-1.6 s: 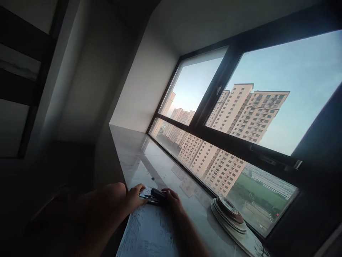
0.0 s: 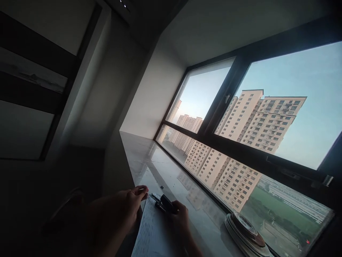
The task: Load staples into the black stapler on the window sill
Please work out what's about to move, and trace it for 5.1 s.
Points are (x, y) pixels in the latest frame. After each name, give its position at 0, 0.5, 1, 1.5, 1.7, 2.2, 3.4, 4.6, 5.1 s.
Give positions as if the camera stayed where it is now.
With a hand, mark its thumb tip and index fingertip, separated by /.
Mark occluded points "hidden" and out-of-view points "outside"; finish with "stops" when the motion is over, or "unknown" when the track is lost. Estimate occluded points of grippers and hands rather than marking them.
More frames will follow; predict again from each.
black stapler: (165, 205) (169, 204) (173, 206) (172, 209) (172, 209) (172, 209) (165, 204) stops
small strip of staples: (161, 187) (161, 187) (161, 187) (161, 187) (161, 187) (162, 187) hidden (153, 198) (153, 198)
small strip of staples: hidden hidden (175, 196) (180, 198) (182, 201) (177, 195) stops
left hand: (147, 189)/(146, 188) (163, 203)/(161, 199) (164, 199)/(164, 198) (161, 220)/(164, 216) (162, 222)/(165, 218) (165, 187)/(168, 188) unknown
right hand: (167, 211)/(168, 208) (163, 210)/(161, 203) (179, 198)/(176, 198) (183, 200)/(182, 200) (184, 200)/(183, 201) (186, 206)/(178, 202) (171, 210)/(168, 199) stops

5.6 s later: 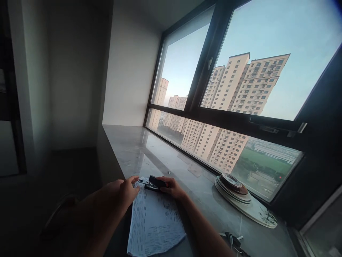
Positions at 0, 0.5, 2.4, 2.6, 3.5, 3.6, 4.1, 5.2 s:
left hand: (139, 186)/(140, 177) (146, 189)/(147, 181) (145, 188)/(148, 188) (151, 189)/(154, 184) (159, 171)/(162, 168) (162, 172)/(165, 169) (151, 167)/(154, 165) (149, 193)/(154, 184)
right hand: (161, 190)/(157, 179) (157, 190)/(153, 176) (167, 181)/(164, 172) (170, 182)/(168, 174) (175, 178)/(171, 174) (174, 178)/(170, 174) (167, 180)/(165, 178) (167, 186)/(162, 181)

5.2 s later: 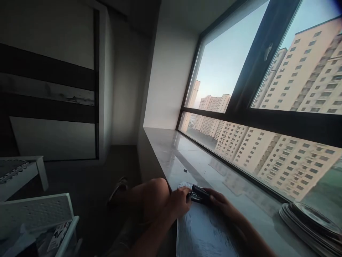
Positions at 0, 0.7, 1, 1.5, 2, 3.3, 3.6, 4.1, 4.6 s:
black stapler: (200, 195) (199, 194) (201, 193) (193, 186) (202, 191) stops
small strip of staples: hidden hidden hidden hidden hidden (220, 188) (218, 181) stops
left hand: (191, 196)/(195, 189) (184, 185)/(187, 180) (182, 182)/(185, 179) (179, 179)/(180, 175) (179, 176)/(179, 175) (185, 170)/(185, 169) (188, 170)/(193, 168) (185, 170)/(189, 170) (185, 167)/(184, 167)
right hand: (211, 195)/(204, 188) (213, 190)/(204, 188) (204, 198)/(202, 189) (202, 193)/(193, 191) (205, 195)/(206, 190) (221, 189)/(217, 187) (222, 190)/(216, 180) (218, 189)/(214, 180) (203, 194)/(201, 185)

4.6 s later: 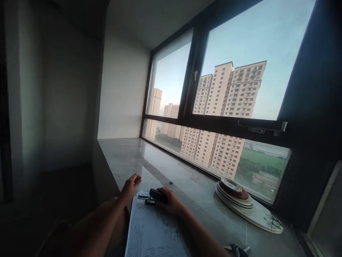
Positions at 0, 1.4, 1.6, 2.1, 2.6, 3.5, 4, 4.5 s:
small strip of staples: (140, 178) (143, 190) hidden hidden hidden hidden hidden hidden
left hand: (141, 179)/(141, 179) (143, 191)/(145, 189) (141, 188)/(143, 185) (145, 195)/(146, 191) (145, 197)/(147, 194) (145, 197)/(146, 195) (141, 200)/(142, 194) (143, 208)/(147, 191)

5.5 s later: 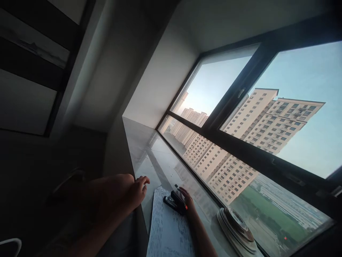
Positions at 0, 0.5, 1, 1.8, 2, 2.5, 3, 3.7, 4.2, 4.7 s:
black stapler: (176, 203) (176, 203) (176, 203) (176, 203) (162, 190) (166, 193) (165, 194) (155, 186) (164, 193) (163, 192)
small strip of staples: (176, 186) (166, 178) (157, 170) stops
left hand: (139, 191)/(141, 189) (140, 178)/(142, 178) (141, 178)/(143, 179) (157, 198)/(159, 190) (158, 194)/(159, 186) (157, 195)/(159, 189) (156, 196)/(158, 183) (149, 175)/(149, 172) (146, 175)/(146, 173) (158, 189)/(154, 187)
right hand: (179, 195)/(178, 188) (163, 187)/(164, 176) (165, 187)/(163, 175) (177, 187)/(172, 186) (170, 198)/(167, 188) (176, 192)/(169, 187) (176, 194)/(170, 189) (162, 193)/(155, 187) (166, 197)/(168, 193) (160, 194)/(157, 190)

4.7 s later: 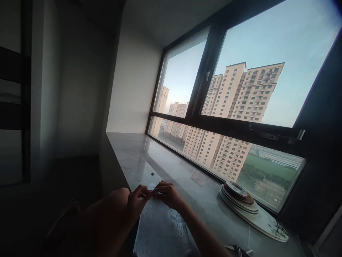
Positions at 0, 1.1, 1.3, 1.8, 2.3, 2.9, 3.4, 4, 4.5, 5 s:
small strip of staples: (152, 174) (154, 175) (152, 175) (146, 176) (143, 180) (155, 190) hidden hidden hidden hidden
left hand: (152, 194)/(149, 194) (154, 178)/(157, 177) (150, 177)/(155, 176) (147, 174)/(148, 175) (142, 176)/(145, 177) (155, 191)/(157, 191) (154, 189)/(154, 189) (152, 191)/(153, 190) (147, 195)/(151, 189) (147, 198)/(151, 190)
right hand: (154, 198)/(150, 195) (181, 187)/(176, 185) (179, 188)/(173, 187) (176, 188)/(171, 183) (168, 196)/(165, 188) stops

